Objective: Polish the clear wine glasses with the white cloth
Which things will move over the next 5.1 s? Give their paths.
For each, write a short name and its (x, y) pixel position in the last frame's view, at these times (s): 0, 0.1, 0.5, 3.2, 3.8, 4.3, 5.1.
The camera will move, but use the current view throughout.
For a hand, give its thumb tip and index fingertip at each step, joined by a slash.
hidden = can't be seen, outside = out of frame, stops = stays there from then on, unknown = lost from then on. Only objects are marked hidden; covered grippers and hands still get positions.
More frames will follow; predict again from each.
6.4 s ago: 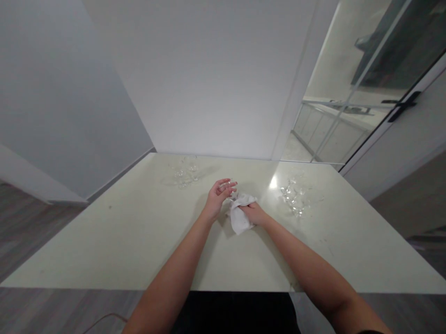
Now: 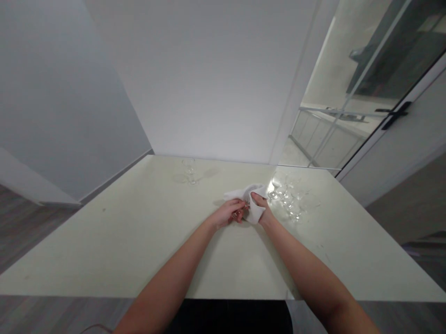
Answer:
white cloth: (253, 203) (251, 200) (253, 203) (251, 220) (250, 219) (249, 218) (245, 212)
clear wine glass: (247, 203) (244, 201) (245, 203) (239, 204) (238, 205) (238, 205) (228, 191)
left hand: (247, 203)/(245, 210) (247, 205)/(244, 208) (244, 200)/(243, 210) (248, 208)/(239, 201) (246, 207)/(234, 205) (245, 208)/(235, 206) (238, 196)/(228, 188)
right hand: (251, 194)/(250, 197) (248, 193)/(250, 193) (248, 195)/(247, 197) (237, 208)/(236, 208) unknown

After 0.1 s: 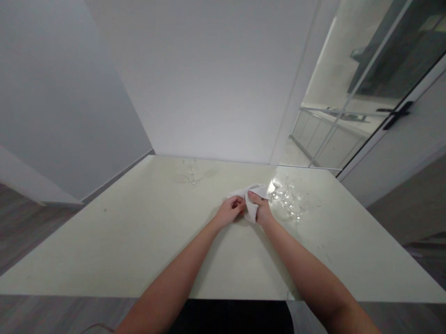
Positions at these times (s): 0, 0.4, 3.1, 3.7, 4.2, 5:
white cloth: (252, 200) (253, 203) (251, 220) (250, 219) (249, 218) (246, 212)
clear wine glass: (245, 201) (245, 203) (240, 204) (238, 205) (238, 205) (229, 191)
left hand: (247, 205)/(244, 208) (244, 201)/(244, 210) (248, 209)/(240, 201) (246, 207)/(234, 205) (245, 208)/(236, 206) (238, 196)/(228, 188)
right hand: (249, 193)/(251, 193) (249, 195)/(247, 197) (238, 209)/(237, 208) unknown

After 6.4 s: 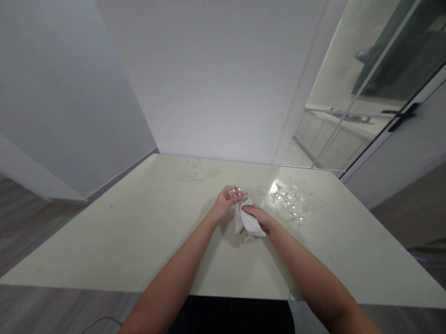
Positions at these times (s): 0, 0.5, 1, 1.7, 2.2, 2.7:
white cloth: (249, 220) (247, 221) (244, 217) (245, 221) (248, 205) (246, 212)
left hand: (243, 198)/(239, 190) (242, 197)/(237, 190) (241, 195)/(236, 189) (241, 198)/(241, 191) (233, 190)/(228, 181) (247, 205)/(240, 186)
right hand: (239, 209)/(238, 206) (237, 212)/(236, 207) (237, 206)/(237, 201) (237, 210)/(236, 208) (249, 193)/(248, 193) (245, 197)/(244, 197)

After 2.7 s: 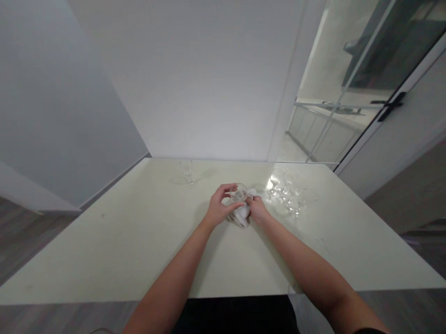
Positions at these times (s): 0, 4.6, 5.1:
white cloth: (242, 211) hidden (251, 197)
clear wine glass: (187, 172) (244, 197) (245, 202)
left hand: (242, 203)/(235, 185) (249, 204)/(248, 204) (252, 203)/(250, 206)

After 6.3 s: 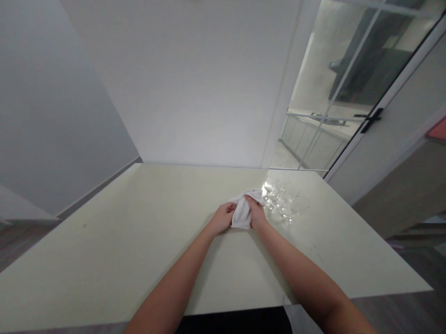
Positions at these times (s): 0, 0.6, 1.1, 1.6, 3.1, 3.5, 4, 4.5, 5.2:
left hand: (243, 210)/(240, 213) (241, 207)/(237, 215) (241, 207)/(236, 215) (240, 208)/(236, 215) (237, 204)/(235, 210) (236, 203)/(234, 208) (242, 209)/(236, 208) (236, 204)/(232, 202) (236, 206)/(233, 203)

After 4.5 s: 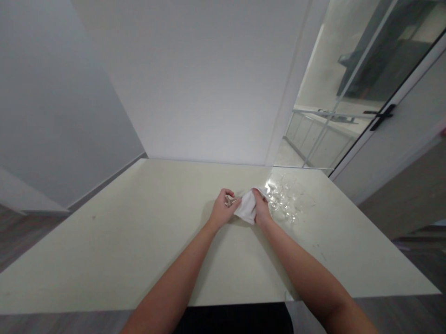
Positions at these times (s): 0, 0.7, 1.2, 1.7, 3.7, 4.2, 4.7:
white cloth: (248, 205) (246, 205) (247, 206) (249, 205) hidden hidden (251, 216)
clear wine glass: (235, 200) (238, 201) (239, 200) (242, 202) (245, 203) (243, 204) (241, 205)
left hand: (239, 201)/(235, 199) (239, 202)/(236, 199) (241, 204)/(237, 203) (244, 204)/(240, 210) (237, 203)/(243, 194) (241, 211)/(244, 196) (242, 210)/(239, 202)

